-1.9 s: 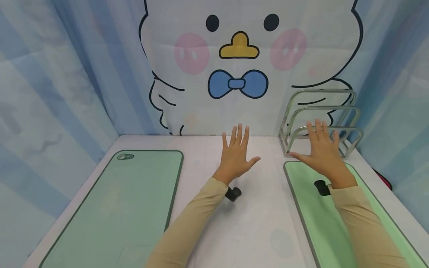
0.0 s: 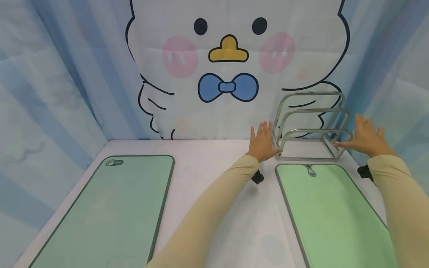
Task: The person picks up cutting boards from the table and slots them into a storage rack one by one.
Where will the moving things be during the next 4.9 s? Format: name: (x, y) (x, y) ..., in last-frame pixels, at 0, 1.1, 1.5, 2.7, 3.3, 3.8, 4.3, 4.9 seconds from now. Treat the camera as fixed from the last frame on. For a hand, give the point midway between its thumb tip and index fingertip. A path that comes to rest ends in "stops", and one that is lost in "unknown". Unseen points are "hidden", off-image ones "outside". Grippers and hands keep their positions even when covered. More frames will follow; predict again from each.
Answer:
metal wire storage rack: (312, 127) (311, 126) (306, 127) (293, 129) (284, 129) (275, 129) (268, 130) (259, 130)
left hand: (278, 135) (288, 131) (282, 128) (269, 129) (260, 132) (251, 132) (244, 132) (234, 133)
right hand: (343, 129) (339, 124) (335, 123) (323, 127) (316, 129) (307, 130) (299, 130) (289, 130)

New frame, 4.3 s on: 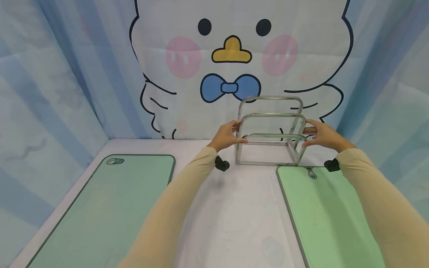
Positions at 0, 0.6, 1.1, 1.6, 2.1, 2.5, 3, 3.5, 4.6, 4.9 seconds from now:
metal wire storage rack: (271, 131) (261, 131) (255, 131) (248, 132) (242, 132) (238, 132) (234, 133) (229, 133) (225, 133) (225, 133)
left hand: (246, 133) (236, 134) (229, 134) (222, 135) (215, 135) (212, 136) (208, 137) (202, 137) (198, 137) (198, 136)
right hand: (300, 132) (291, 132) (285, 132) (279, 134) (273, 134) (270, 134) (265, 134) (260, 135) (256, 134) (257, 134)

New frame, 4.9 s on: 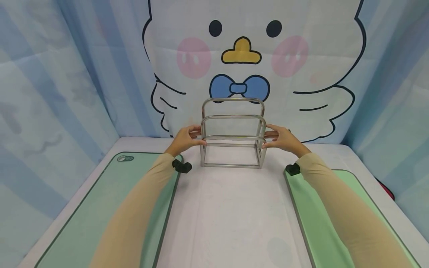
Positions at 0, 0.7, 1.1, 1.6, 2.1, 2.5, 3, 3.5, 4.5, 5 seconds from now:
left hand: (206, 136) (206, 136) (206, 137) (206, 138) (207, 138) (206, 141) (205, 144) (203, 142) (192, 137) (185, 140)
right hand: (265, 135) (264, 136) (264, 137) (265, 138) (266, 138) (266, 140) (265, 143) (268, 139) (263, 124) (248, 128)

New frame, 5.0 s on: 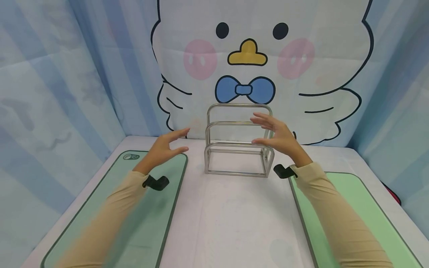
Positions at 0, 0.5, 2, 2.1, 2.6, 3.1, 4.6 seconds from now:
sage green cutting board with dark rim: (125, 205) (125, 205) (125, 205) (125, 205) (125, 205) (125, 205) (133, 201)
left hand: (190, 139) (180, 143) (135, 163) (133, 165) (128, 168) (121, 172) (115, 172)
right hand: (253, 128) (233, 138) (183, 171) (181, 171) (178, 175) (181, 177) (180, 185)

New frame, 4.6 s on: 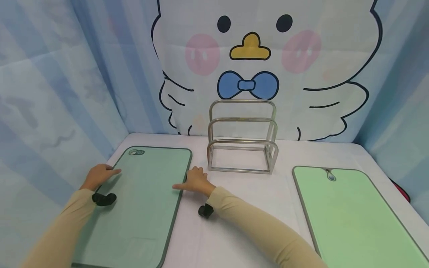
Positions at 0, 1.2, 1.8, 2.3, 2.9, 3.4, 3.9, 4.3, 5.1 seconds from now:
sage green cutting board with dark rim: (136, 198) (141, 194) (141, 194) (137, 192) (134, 190) (134, 191) (131, 187) (130, 177) (132, 155)
left hand: (118, 170) (117, 169) (116, 171) (114, 166) (110, 164) (109, 165) (105, 160) (105, 151) unknown
right hand: (183, 183) (189, 176) (188, 176) (186, 172) (185, 168) (180, 178) (180, 171) (180, 163) (180, 142)

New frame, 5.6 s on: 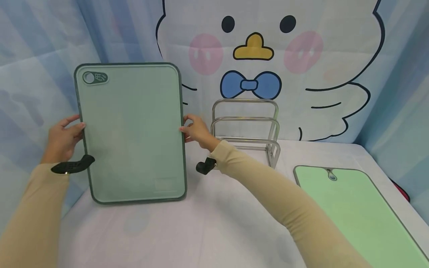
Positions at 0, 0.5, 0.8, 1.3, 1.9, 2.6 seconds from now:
sage green cutting board with dark rim: (133, 136) (132, 123) (132, 117) (138, 108) (148, 100) hidden
left hand: (88, 117) (83, 111) (84, 105) (90, 99) (102, 94) unknown
right hand: (182, 127) (183, 117) (185, 113) (191, 106) (201, 98) unknown

